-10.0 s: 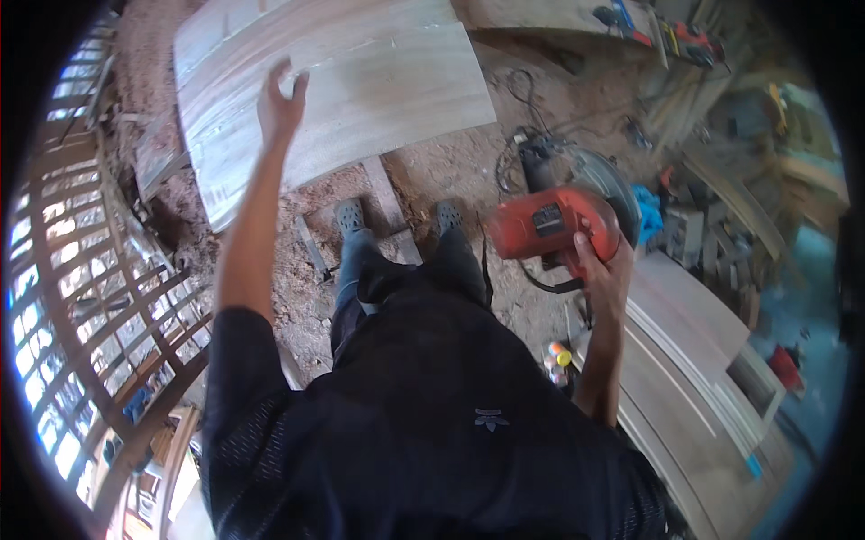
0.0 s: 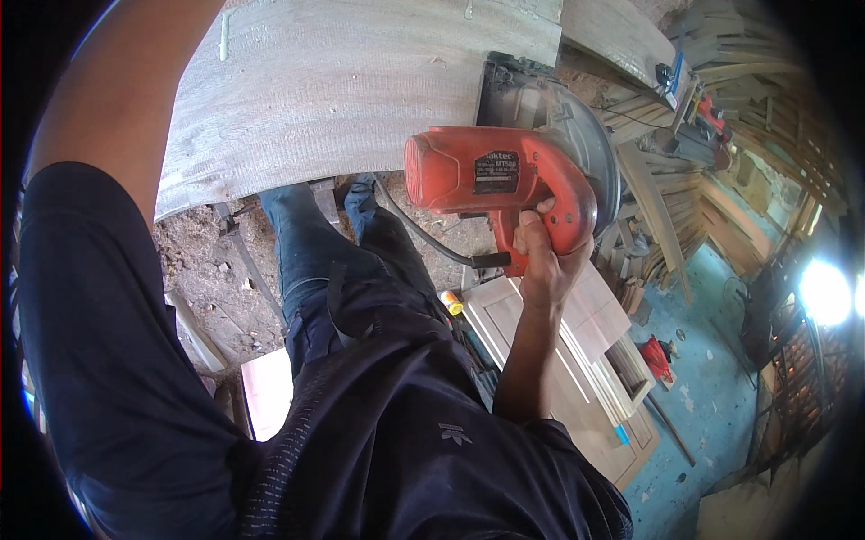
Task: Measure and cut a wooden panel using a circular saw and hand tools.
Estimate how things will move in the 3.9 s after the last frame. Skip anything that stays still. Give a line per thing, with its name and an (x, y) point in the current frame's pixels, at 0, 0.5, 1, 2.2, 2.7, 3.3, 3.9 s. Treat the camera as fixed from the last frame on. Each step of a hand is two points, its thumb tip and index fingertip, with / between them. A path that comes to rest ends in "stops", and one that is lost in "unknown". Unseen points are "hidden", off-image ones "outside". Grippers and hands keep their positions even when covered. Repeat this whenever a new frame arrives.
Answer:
red circular saw: (520, 169) (523, 154) (529, 137) (528, 112) (529, 105) (534, 87) (540, 63)
right hand: (532, 215)/(543, 204) (537, 201)/(550, 188) (542, 184)/(555, 170) (543, 161)/(555, 151) (547, 153)/(559, 141) (551, 132)/(563, 120) (557, 104)/(569, 92)

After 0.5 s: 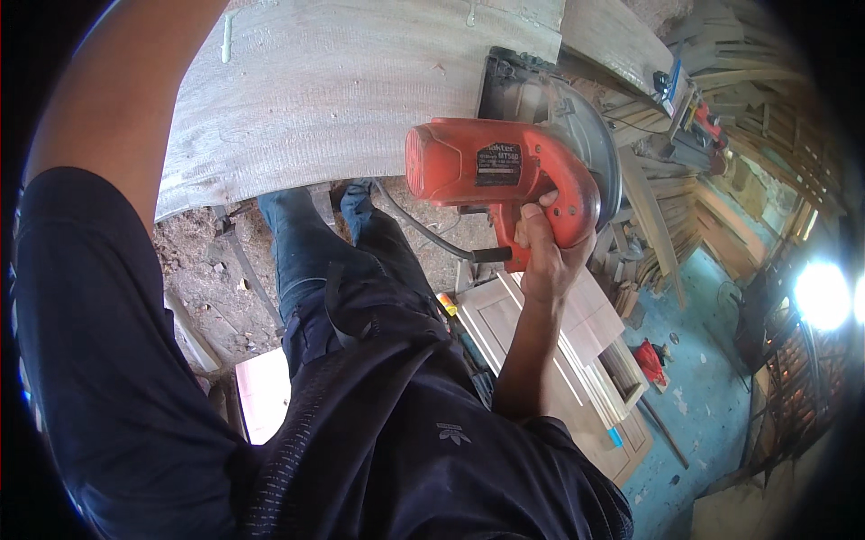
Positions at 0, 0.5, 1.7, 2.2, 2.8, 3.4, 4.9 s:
red circular saw: (520, 162) (527, 145) (526, 121) (528, 113) (533, 96) (539, 72) (545, 50)
right hand: (533, 209)/(546, 196) (538, 192)/(552, 179) (540, 169)/(552, 159) (544, 161)/(556, 150) (549, 141)/(561, 129) (555, 114)/(568, 102) (562, 88)/(571, 85)

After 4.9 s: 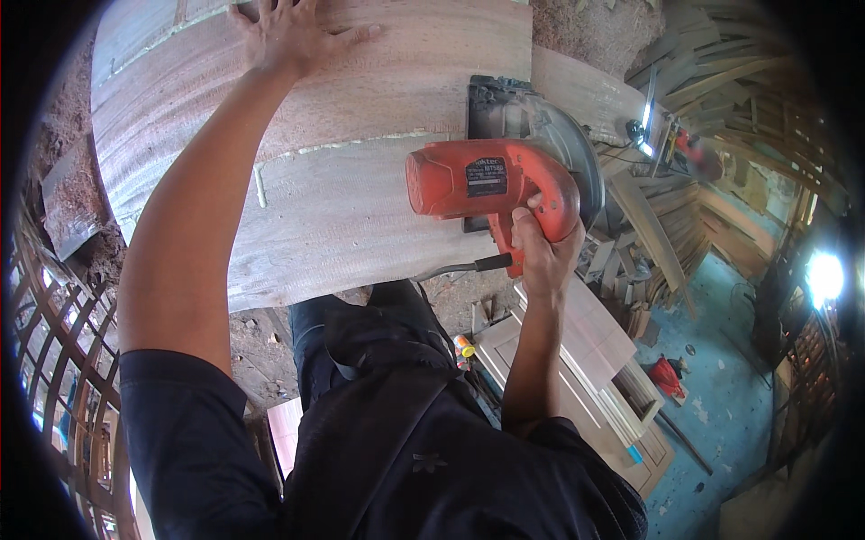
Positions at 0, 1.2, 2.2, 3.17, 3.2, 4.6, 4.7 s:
red circular saw: (508, 175) (515, 152) (513, 120) (511, 99) (511, 97) (514, 74) (512, 73)
left hand: (375, 27)/outside (381, 32)/outside (371, 42)/outside (376, 48)/outside (376, 48)/outside unknown
right hand: (522, 209)/(529, 204) (529, 187)/(538, 175) (531, 154)/(536, 148) (531, 130)/(537, 126) (530, 129)/(537, 125) (534, 105)/(541, 100) (532, 105)/(540, 100)

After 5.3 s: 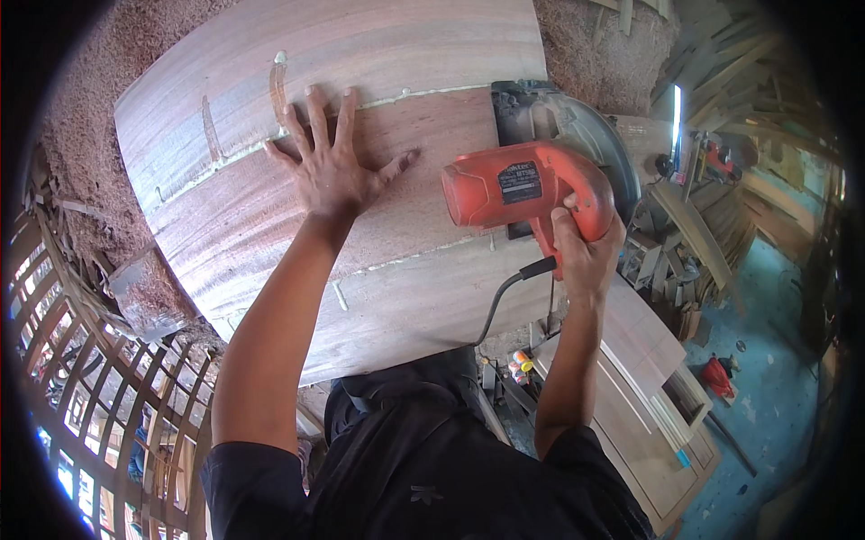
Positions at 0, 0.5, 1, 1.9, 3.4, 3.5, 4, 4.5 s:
red circular saw: (541, 180) (539, 173) (543, 173) (538, 148) hidden hidden (541, 212) (529, 110)
black power cord: (496, 300) (496, 300) (496, 300) (496, 300) (496, 300) (496, 300) (484, 327) (402, 307)
right hand: (564, 209)/(569, 200) (563, 202)/(568, 192) (560, 207)/(569, 196) (561, 179)/(567, 169) (563, 133)/(542, 148) (577, 127)/(550, 143) (585, 119)/(546, 116) (562, 57)/(554, 42)

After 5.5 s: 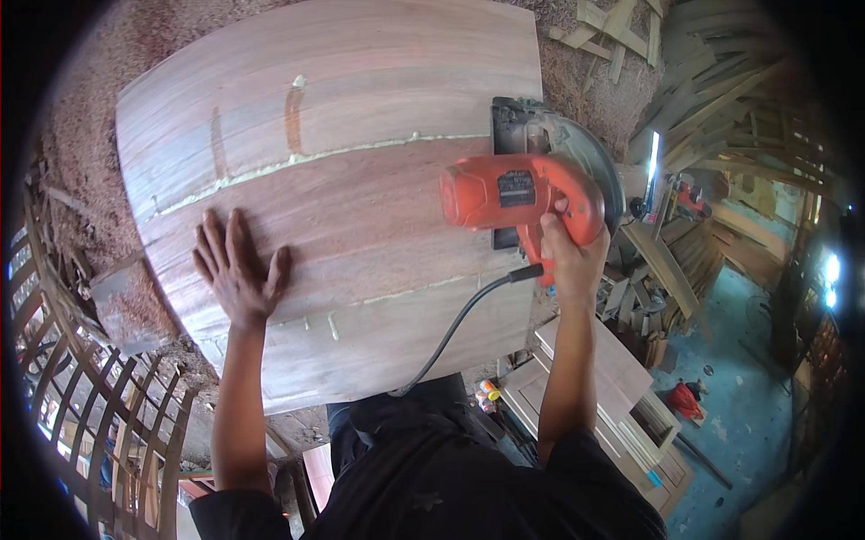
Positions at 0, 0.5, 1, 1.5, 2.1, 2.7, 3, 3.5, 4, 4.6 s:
red circular saw: (535, 189) (537, 191) (536, 185) (538, 176) (538, 158) (538, 141) (537, 129) (536, 111) (538, 115) (535, 108)
right hand: (548, 218)/(560, 204) (551, 230)/(560, 220) (554, 221)/(565, 206) (556, 214)/(569, 199) (557, 192)/(569, 178) (558, 174)/(569, 161) (559, 163)/(569, 150) (548, 137)/(552, 120) (511, 117)/(524, 100) (502, 101)/(514, 85)

